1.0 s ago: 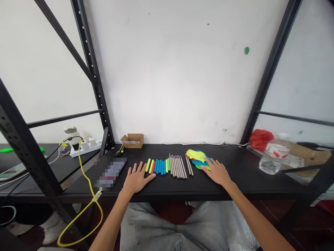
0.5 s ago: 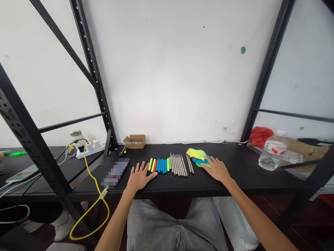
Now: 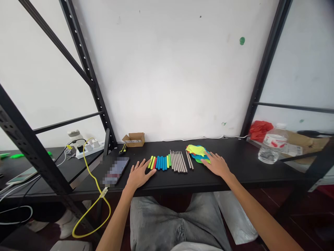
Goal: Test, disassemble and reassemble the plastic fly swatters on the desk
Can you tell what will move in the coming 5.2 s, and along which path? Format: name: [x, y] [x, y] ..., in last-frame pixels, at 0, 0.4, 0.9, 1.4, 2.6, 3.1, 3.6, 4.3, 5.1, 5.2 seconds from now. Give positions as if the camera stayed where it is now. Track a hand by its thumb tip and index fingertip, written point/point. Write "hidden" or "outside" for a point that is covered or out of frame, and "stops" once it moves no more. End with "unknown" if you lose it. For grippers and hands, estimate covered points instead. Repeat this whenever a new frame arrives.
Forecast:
yellow plastic swatter handle: [153, 162] [153, 162] [153, 162] [154, 163] [152, 163] [150, 160] [149, 161] [150, 160] [165, 163] [165, 163]
silver telescopic metal rod: [190, 161] [190, 161] [190, 161] [190, 161] [190, 161] [190, 161] [186, 161] [190, 154] stops
left hand: [154, 171]/[151, 160] [153, 171]/[153, 162] [154, 171]/[153, 163] [154, 170]/[153, 164] [150, 167]/[148, 171] [147, 164]/[146, 168] [146, 165]/[146, 169] [146, 164]/[145, 168] [161, 167]/[161, 168] [161, 167]/[160, 168]
right hand: [203, 160]/[206, 152] [203, 160]/[207, 152] [204, 159]/[207, 153] [205, 159]/[207, 152] [206, 157]/[207, 152] [194, 158]/[196, 163] [186, 163]/[191, 166] [188, 155]/[190, 159] [192, 155]/[192, 155] [192, 155]/[191, 156]

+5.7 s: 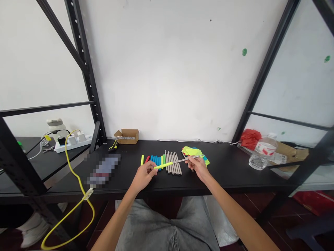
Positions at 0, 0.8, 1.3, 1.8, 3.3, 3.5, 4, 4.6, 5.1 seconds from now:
silver telescopic metal rod: [187, 159] [186, 160] [186, 161] [181, 158] [181, 162] [181, 162] [181, 164] stops
left hand: [158, 169]/[157, 170] [159, 169]/[159, 172] [158, 167]/[157, 176] [154, 163]/[155, 170] [155, 164]/[155, 172] [156, 164]/[155, 173] [157, 166]/[157, 174] [158, 169]/[158, 174] [159, 171]/[157, 174]
right hand: [189, 157]/[187, 159] [189, 157]/[186, 160] [188, 159]/[186, 161] [192, 155]/[189, 156] [185, 162]/[184, 161] [185, 161]/[184, 163] [185, 162]/[185, 165] [183, 163]/[184, 166] [182, 164]/[183, 167]

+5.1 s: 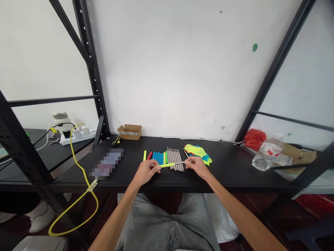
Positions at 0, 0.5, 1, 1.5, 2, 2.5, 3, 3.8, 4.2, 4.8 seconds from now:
yellow plastic swatter handle: [166, 165] [166, 167] [155, 169] [156, 166] stops
silver telescopic metal rod: [182, 162] [180, 163] [168, 162] [168, 158] [168, 158] [169, 157] stops
yellow mesh swatter head: [196, 151] [196, 151] [196, 151] [193, 150] [192, 148] [202, 140] [201, 155] [205, 156] [196, 157] [194, 156]
right hand: [185, 161]/[185, 164] [185, 161]/[185, 165] [173, 158]/[172, 159] [194, 155]/[197, 148] [200, 151]/[199, 149] [203, 146]/[204, 145] [199, 159]/[207, 149] [205, 158]/[212, 156] [199, 160]/[200, 158] [197, 159]/[195, 159]

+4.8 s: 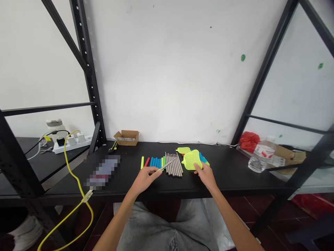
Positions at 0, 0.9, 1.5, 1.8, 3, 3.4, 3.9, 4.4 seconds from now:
right hand: [195, 163]/[193, 164] [195, 164]/[193, 164] [194, 164]/[191, 163] [194, 164]/[191, 164] [193, 165]/[195, 172] [195, 163]/[196, 172] [195, 164]/[194, 169] [197, 163]/[194, 162]

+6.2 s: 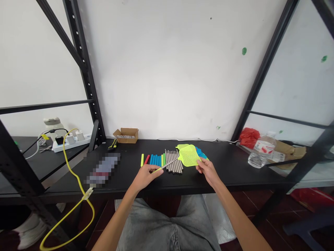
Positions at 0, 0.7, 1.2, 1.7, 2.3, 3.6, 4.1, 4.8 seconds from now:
silver telescopic metal rod: [170, 163] [169, 165] [169, 167] [168, 166] [168, 166] [164, 171] [165, 167] [134, 156]
yellow mesh swatter head: [188, 155] [189, 156] [188, 159] [186, 156] [186, 157] [183, 161] [183, 158] [138, 147]
left hand: [163, 170]/[157, 177] [163, 171]/[154, 179] [163, 173]/[156, 182] [163, 171]/[158, 178] [163, 171]/[158, 179] [161, 173]/[157, 182] [161, 170]/[161, 171] [134, 166]/[136, 160]
right hand: [198, 160]/[194, 161] [198, 160]/[194, 160] [196, 161]/[194, 165] [197, 159]/[195, 153] [197, 159]/[194, 154] [194, 162]/[193, 158] [195, 161]/[193, 155] [197, 160]/[192, 158]

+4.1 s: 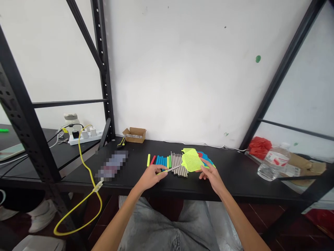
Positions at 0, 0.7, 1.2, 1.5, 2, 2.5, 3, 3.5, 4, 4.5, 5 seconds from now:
yellow plastic swatter handle: [161, 172] hidden hidden hidden hidden hidden hidden hidden [150, 170] stops
yellow plastic swatter handle: [149, 160] [149, 160] [154, 161] [154, 161] [158, 162] [158, 162] [157, 161] [161, 158] [182, 169] [182, 173] [179, 171]
silver telescopic metal rod: [175, 167] [145, 154] [158, 157] stops
yellow mesh swatter head: [192, 160] [149, 146] [161, 147] stops
silver telescopic metal rod: hidden [186, 163] [186, 163] [186, 163] [192, 164] [191, 164] [190, 163] [195, 159] [201, 157] [201, 158] [211, 164]
left hand: [167, 171]/[167, 172] [141, 164]/[144, 159] [153, 168]/[151, 162] [154, 168]/[152, 164] [158, 169]/[157, 163] [157, 167]/[153, 170] [155, 165]/[153, 169] [154, 163]/[155, 165] [174, 171]/[173, 171] [174, 172]/[174, 174] [171, 171]/[172, 171]
right hand: [202, 165]/[200, 159] [203, 165]/[199, 162] [204, 164]/[199, 163] [204, 164]/[199, 162] [200, 166]/[197, 165] [193, 169]/[195, 172] [193, 166]/[194, 172] [197, 163]/[195, 166] [199, 162]/[198, 164] [200, 163]/[198, 165] [205, 161]/[202, 163]

